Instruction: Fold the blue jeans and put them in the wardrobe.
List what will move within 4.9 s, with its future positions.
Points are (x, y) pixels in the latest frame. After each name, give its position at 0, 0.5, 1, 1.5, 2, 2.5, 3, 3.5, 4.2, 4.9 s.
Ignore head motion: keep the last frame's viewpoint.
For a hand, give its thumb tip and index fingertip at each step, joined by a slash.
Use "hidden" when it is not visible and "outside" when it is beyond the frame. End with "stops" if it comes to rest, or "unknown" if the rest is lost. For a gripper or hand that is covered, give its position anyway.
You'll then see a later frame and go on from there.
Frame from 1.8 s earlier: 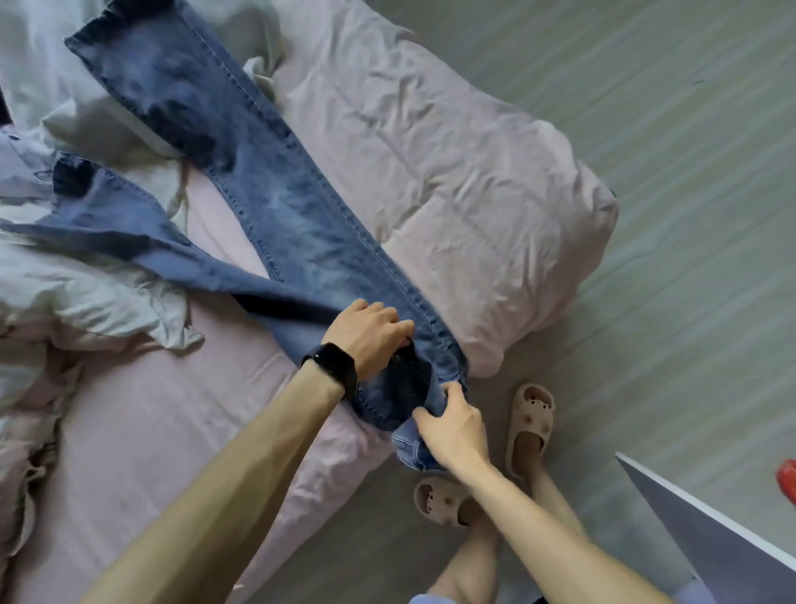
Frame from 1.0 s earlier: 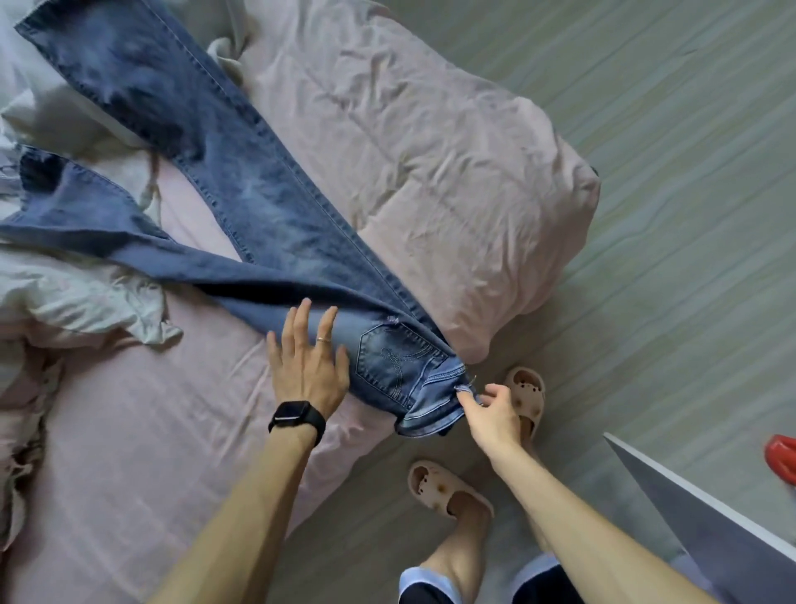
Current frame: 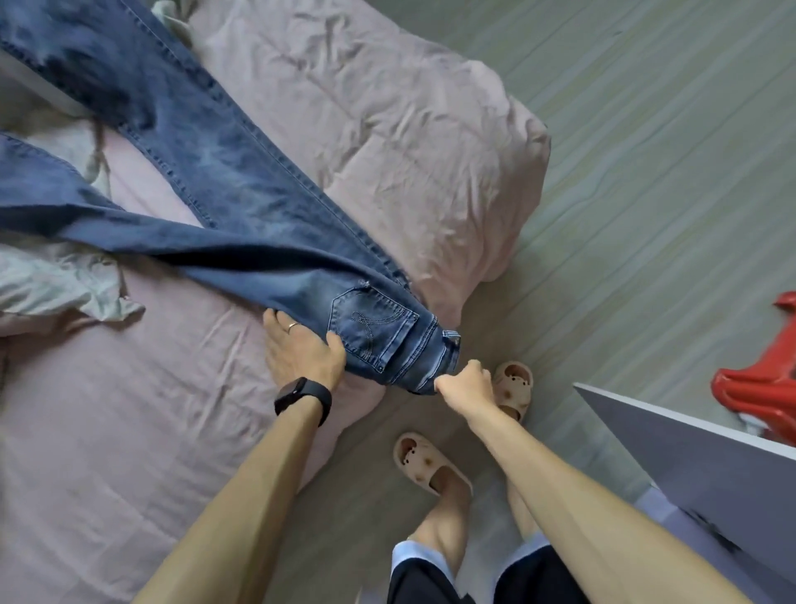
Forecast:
blue jeans: (243, 224) (233, 221) (226, 212) (242, 233) (271, 195) (271, 195) (236, 173) (216, 139) (179, 114) (172, 115)
left hand: (328, 334)/(278, 317) (310, 275)/(326, 252) (349, 257)/(365, 209) (358, 323)/(355, 284) (171, 234)/(135, 197) outside outside outside outside (132, 101)/(85, 70)
right hand: (438, 382)/(465, 367) (427, 370)/(431, 359) (439, 345)/(443, 325) (426, 356)/(401, 311) (257, 195)/(233, 169) (48, 224)/(54, 190) (55, 67)/(46, 70) (138, 18)/(151, 12) outside (134, 70)/(110, 33)

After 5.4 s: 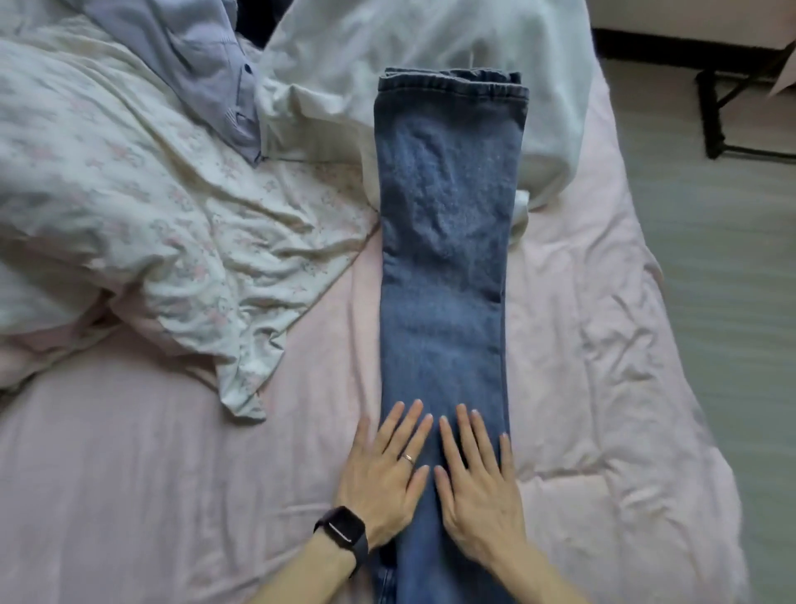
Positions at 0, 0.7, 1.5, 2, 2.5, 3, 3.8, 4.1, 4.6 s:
blue jeans: (444, 361) (451, 439) (450, 495) (476, 591) outside outside (452, 418) (447, 347) (437, 332)
left hand: (419, 472)/(419, 421) outside outside outside outside outside (442, 297)/(422, 299) (431, 180)/(414, 202) (446, 236)/(451, 192)
right hand: (443, 470)/(451, 422) outside outside outside outside outside (511, 317)/(518, 326) (500, 199)/(507, 225) (474, 214)/(487, 171)

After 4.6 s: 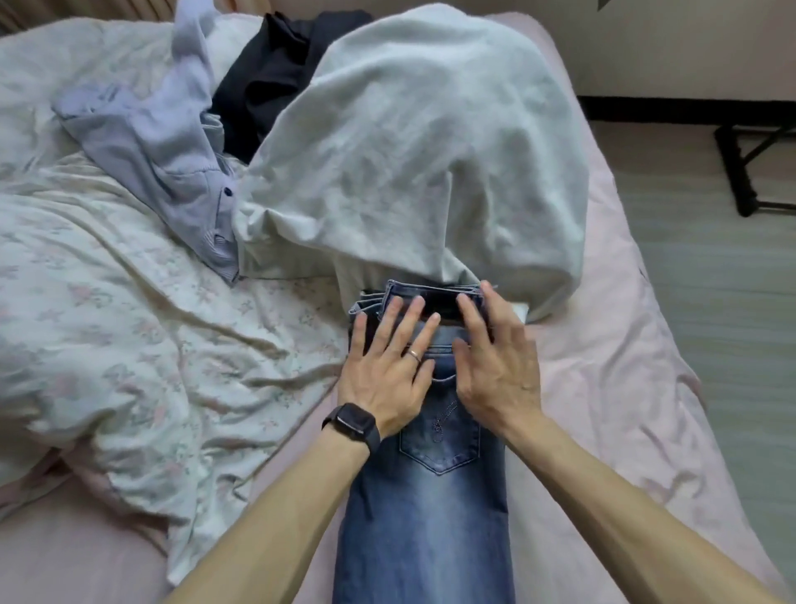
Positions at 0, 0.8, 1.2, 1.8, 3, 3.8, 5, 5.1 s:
blue jeans: (429, 461) (430, 482) (424, 483) (426, 495) outside (434, 547) (429, 535) (428, 535)
left hand: (428, 363)/(433, 314) (423, 529)/(429, 474) outside/(398, 574) outside outside (369, 468)/(399, 413) (416, 527)/(378, 464) (419, 535)/(380, 467)
right hand: (459, 339)/(470, 293) (450, 535)/(455, 477) outside/(467, 579) outside outside (492, 489)/(467, 440) (446, 517)/(478, 464) (443, 530)/(482, 475)

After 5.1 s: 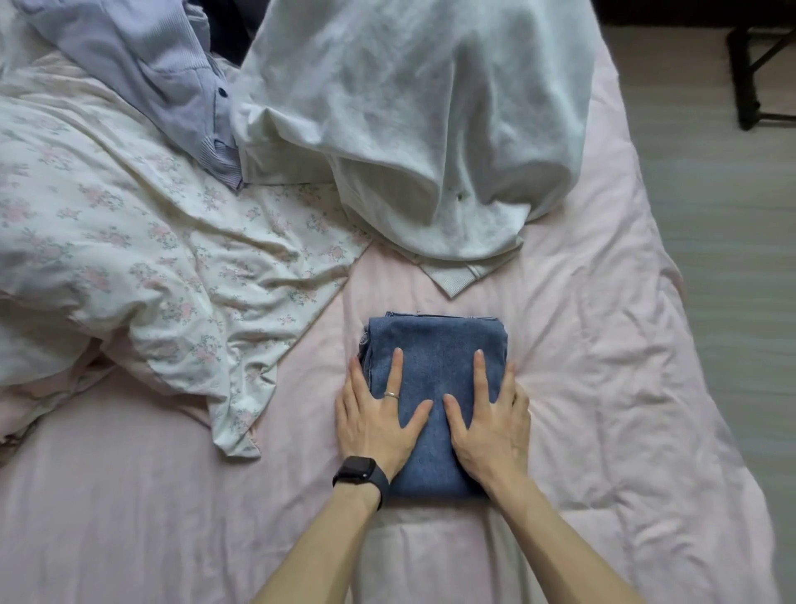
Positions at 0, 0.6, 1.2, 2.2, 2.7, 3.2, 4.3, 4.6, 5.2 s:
blue jeans: (435, 403) (436, 404) (433, 404) (334, 386) hidden hidden hidden hidden hidden
left hand: (428, 400)/(392, 348) (429, 415)/(404, 356) (424, 412)/(404, 349) (296, 451)/(300, 341) unknown
right hand: (449, 397)/(483, 353) (450, 415)/(466, 364) (458, 427)/(465, 370) (397, 382)/(375, 318) unknown

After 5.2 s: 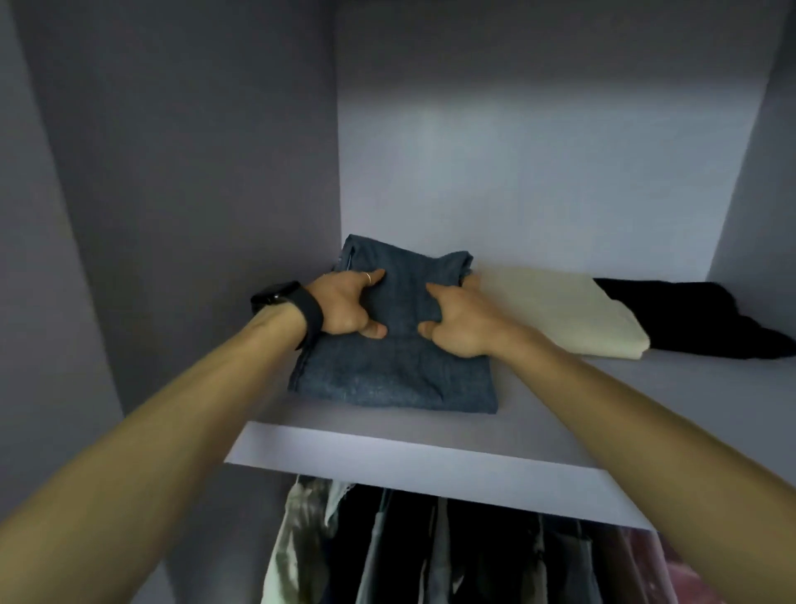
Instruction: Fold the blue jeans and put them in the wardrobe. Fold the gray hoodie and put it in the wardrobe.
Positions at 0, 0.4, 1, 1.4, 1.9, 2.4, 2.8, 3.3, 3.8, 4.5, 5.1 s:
blue jeans: (398, 330) (331, 373) (337, 383) (341, 377) (328, 372) (319, 362) (311, 354) (281, 357) hidden hidden hidden
left hand: (388, 334)/(380, 266) (313, 371)/(310, 308) (329, 353)/(333, 319) (332, 352)/(335, 323) (327, 361)/(322, 327) (297, 383)/(306, 362) (295, 382)/(306, 363) (318, 449)/(321, 393) unknown
right hand: (417, 323)/(425, 289) (348, 362)/(363, 327) (353, 338)/(368, 306) (355, 353)/(375, 329) (342, 367)/(371, 339) (338, 389)/(350, 373) (339, 386)/(348, 384) (386, 434)/(414, 381) unknown

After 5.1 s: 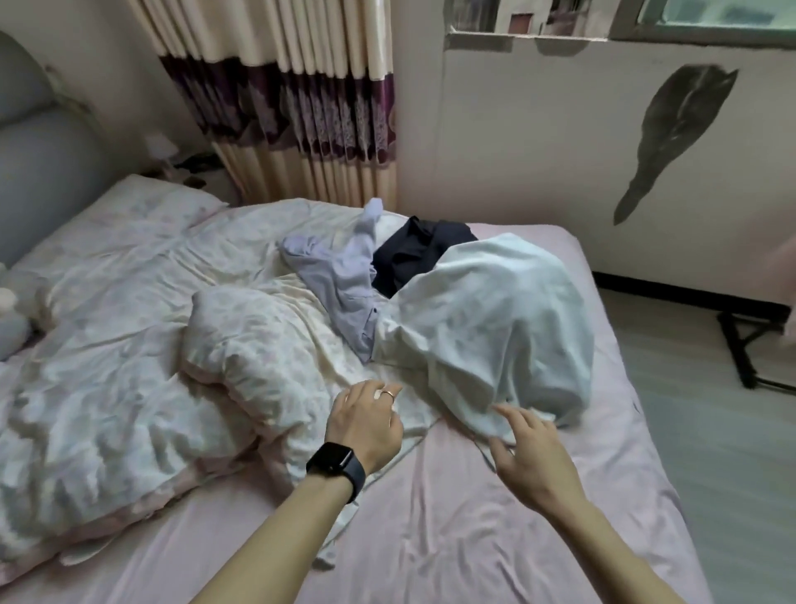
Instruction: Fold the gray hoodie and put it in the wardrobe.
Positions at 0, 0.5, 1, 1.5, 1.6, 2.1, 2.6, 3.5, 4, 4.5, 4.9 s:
light gray hoodie: (498, 324) (497, 332) (497, 341) (390, 534) (333, 584) outside outside outside outside outside (501, 565)
left hand: (394, 409)/(399, 378) (404, 450)/(402, 420) (528, 414)/(516, 390) (242, 482)/(284, 480) (129, 481)/(144, 467) outside outside unknown
right hand: (495, 439)/(498, 407) (498, 441)/(509, 421) (536, 414)/(537, 404) (446, 508)/(482, 440) (446, 509)/(458, 509) outside outside outside outside unknown

